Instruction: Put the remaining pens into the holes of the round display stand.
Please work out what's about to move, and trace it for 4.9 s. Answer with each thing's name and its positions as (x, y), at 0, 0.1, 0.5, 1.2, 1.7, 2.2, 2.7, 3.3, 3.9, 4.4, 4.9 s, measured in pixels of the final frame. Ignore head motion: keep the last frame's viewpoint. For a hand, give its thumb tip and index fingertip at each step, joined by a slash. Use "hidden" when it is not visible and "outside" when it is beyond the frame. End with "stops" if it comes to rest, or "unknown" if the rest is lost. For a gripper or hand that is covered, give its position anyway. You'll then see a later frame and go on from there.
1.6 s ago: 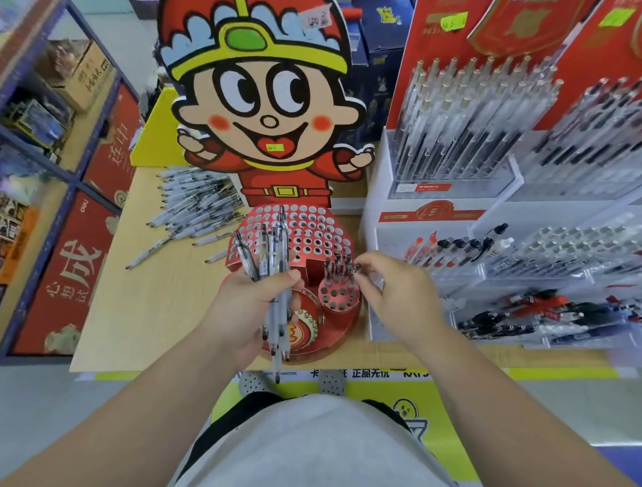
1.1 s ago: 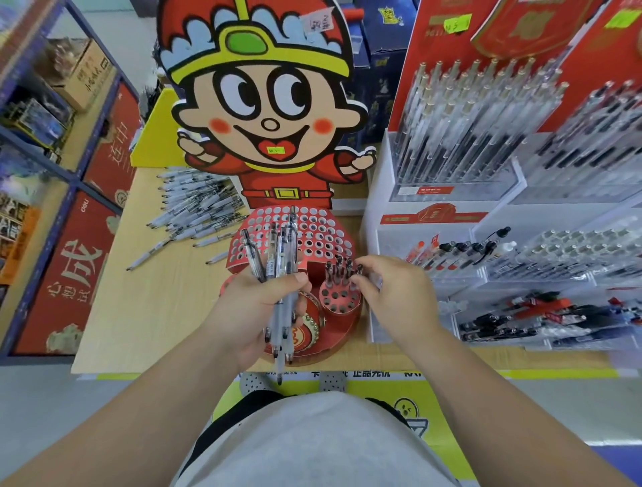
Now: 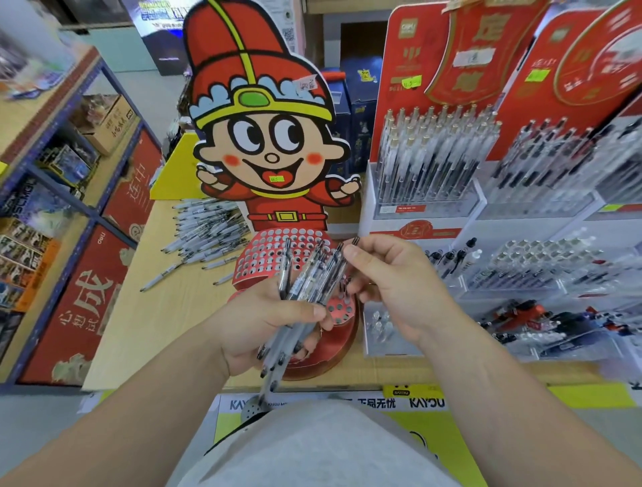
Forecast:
bunch of grey gel pens: (299, 306) (298, 306) (284, 293) (259, 300) (258, 300) (256, 306) (255, 307) (283, 304) (270, 310) (251, 320) (247, 315)
grey gel pen: (334, 276) (338, 278) (341, 259) (340, 284) (341, 286) (339, 290) (340, 287) hidden hidden hidden hidden
grey gel pen: hidden hidden hidden hidden hidden hidden hidden (308, 280) (334, 264) (331, 285) (327, 289)
left hand: (328, 315)/(333, 311) (327, 307)/(332, 308) (308, 276)/(311, 283) (279, 285)/(283, 286) (279, 285)/(281, 285) (276, 289)/(276, 292) (276, 290)/(277, 292) (314, 309)/(311, 301) (300, 292)/(306, 284) (265, 275)/(277, 291) (259, 275)/(272, 286)
right hand: (345, 251)/(342, 254) (351, 250)/(347, 251) (368, 229)/(363, 227) (343, 279)/(339, 267) (342, 279)/(340, 266) (337, 288)/(338, 274) (337, 291)/(339, 279) (321, 258)/(320, 252) (358, 235)/(354, 229) (335, 281)/(333, 266) (331, 281)/(328, 270)

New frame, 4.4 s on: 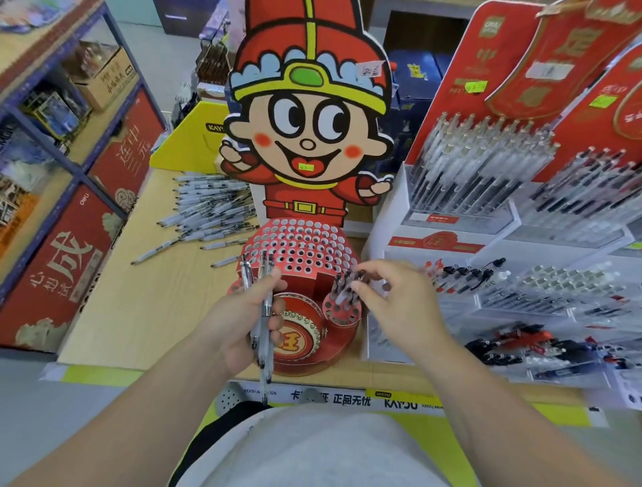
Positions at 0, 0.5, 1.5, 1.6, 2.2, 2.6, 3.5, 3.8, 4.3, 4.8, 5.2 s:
bunch of grey gel pens: (262, 314) (258, 309) (265, 306) (268, 307) (309, 301) (311, 292) (270, 293) (253, 295) (261, 302) (268, 305) (276, 303)
grey gel pen: hidden hidden hidden hidden (333, 290) (341, 287) (342, 263) (356, 264) (336, 291) (337, 293) (342, 283)
left hand: (283, 269)/(291, 286) (277, 267)/(287, 281) (288, 268)/(298, 280) (294, 271)/(299, 280) (356, 287)/(343, 300) (352, 274)/(348, 287) (287, 250)/(296, 258) (276, 261)/(281, 268) (282, 265)/(289, 272) (290, 272)/(298, 278) (301, 290)/(307, 286)
right hand: (355, 283)/(353, 267) (349, 283)/(347, 271) (342, 299)/(347, 287) (342, 299)/(347, 285) (348, 264)/(348, 266) (368, 260)/(360, 252) (381, 243)/(373, 233) (376, 255)/(370, 236) (344, 288)/(340, 274) (335, 297)/(334, 282) (326, 281)/(332, 262)

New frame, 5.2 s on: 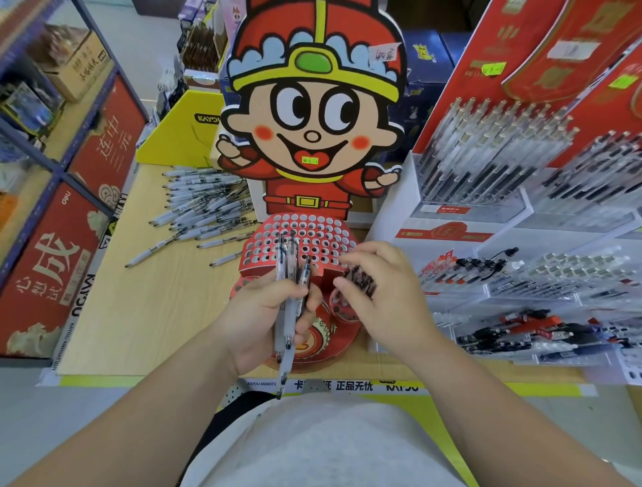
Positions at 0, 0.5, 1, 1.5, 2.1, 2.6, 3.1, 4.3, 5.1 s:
bunch of grey gel pens: (288, 306) (326, 310) (327, 308) (303, 302) (299, 301) (299, 302) (312, 298) (335, 287) (292, 297)
grey gel pen: hidden (351, 308) (383, 294) (407, 287) (379, 295) (373, 294) hidden hidden hidden
grey gel pen: hidden hidden hidden hidden hidden hidden hidden (389, 288) (380, 304)
left hand: (313, 292)/(318, 286) (360, 302)/(373, 295) (357, 302)/(370, 297) (319, 280)/(323, 277) (312, 282)/(320, 275) (313, 286)/(321, 279) (330, 287)/(344, 273) (358, 280)/(369, 284) (310, 282)/(320, 283)
right hand: (337, 280)/(341, 259) (368, 267)/(369, 269) (418, 269)/(409, 259) (415, 282)/(419, 277) (380, 292)/(380, 283) (370, 293)/(374, 281) (374, 283)/(380, 267) (417, 267)/(414, 262) (385, 299)/(385, 287)

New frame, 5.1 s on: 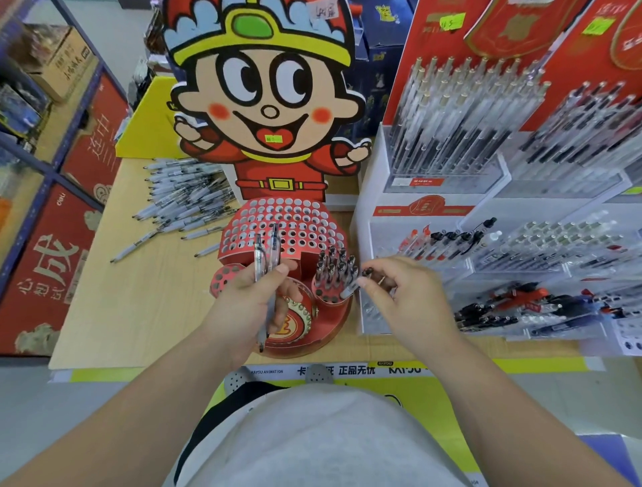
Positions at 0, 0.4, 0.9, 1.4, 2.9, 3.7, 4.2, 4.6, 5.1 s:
bunch of grey gel pens: (266, 281) (270, 288) (271, 288) (284, 288) (281, 274) (297, 271) (319, 277) (325, 283) (328, 285)
left hand: (283, 265)/(294, 266) (286, 271)/(296, 267) (287, 273)/(297, 269) (302, 276)/(314, 276) (279, 277)/(281, 294) (301, 275)/(303, 280) (318, 282)/(320, 263) (321, 286)/(327, 281) (327, 292)/(324, 280)
right hand: (360, 278)/(361, 267) (351, 282)/(354, 270) (344, 291)/(347, 274) (342, 288)/(348, 271) (339, 289)/(341, 275) (332, 292)/(338, 275) (341, 295)/(342, 269) (356, 292)/(355, 274) (348, 288)/(352, 280)

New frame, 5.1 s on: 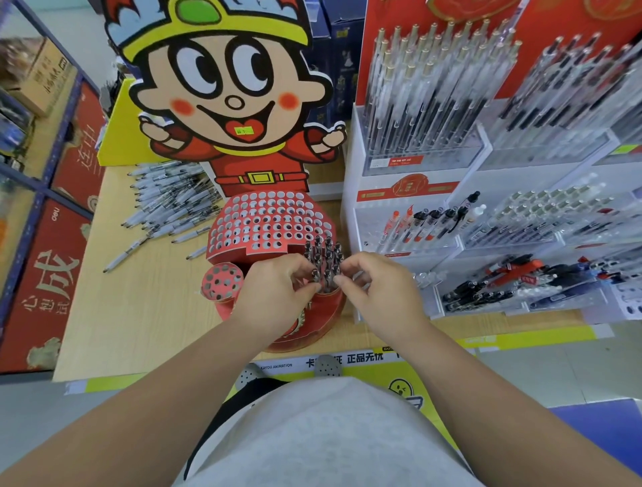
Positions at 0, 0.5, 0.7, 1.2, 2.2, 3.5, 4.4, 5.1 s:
large bunch of grey gel pens: (177, 213) (177, 213) (177, 213) (177, 213) (177, 213) (173, 208) (172, 209) (135, 238)
left hand: (316, 283)/(313, 271) (290, 280)/(280, 262) (220, 260)/(207, 236) (87, 269)/(80, 243) (123, 256)/(113, 247) (135, 201)/(133, 202) (171, 210)/(156, 208) (130, 238)/(139, 239)
right hand: (336, 277)/(340, 268) (332, 251)/(336, 250) (271, 235)/(278, 227) (119, 248)/(131, 236) (144, 265)/(167, 263) (178, 219)/(213, 228) (175, 216)/(179, 218) (136, 244)/(138, 260)

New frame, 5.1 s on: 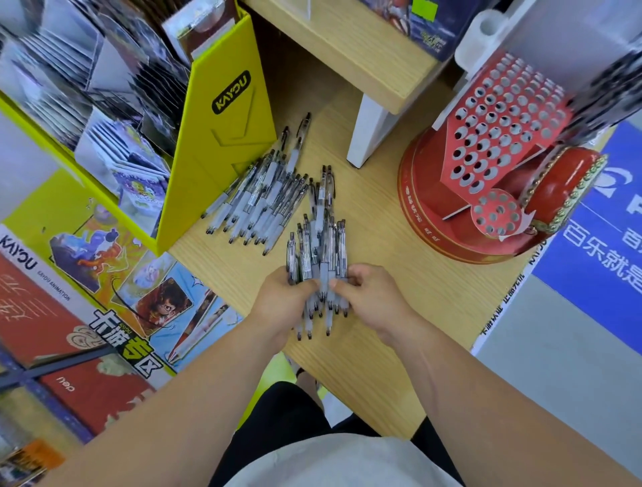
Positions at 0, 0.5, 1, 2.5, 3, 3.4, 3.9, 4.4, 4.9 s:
large bunch of grey gel pens: (318, 276) (317, 278) (314, 282) outside outside outside (625, 143) (630, 167) (609, 176)
left hand: (321, 279)/(315, 275) (317, 291)/(312, 278) (310, 303)/(317, 282) outside outside outside outside/(637, 118) outside/(626, 141) outside/(619, 149)
right hand: (329, 279)/(342, 292) (325, 280)/(328, 283) (321, 286)/(317, 289) outside outside outside outside outside outside

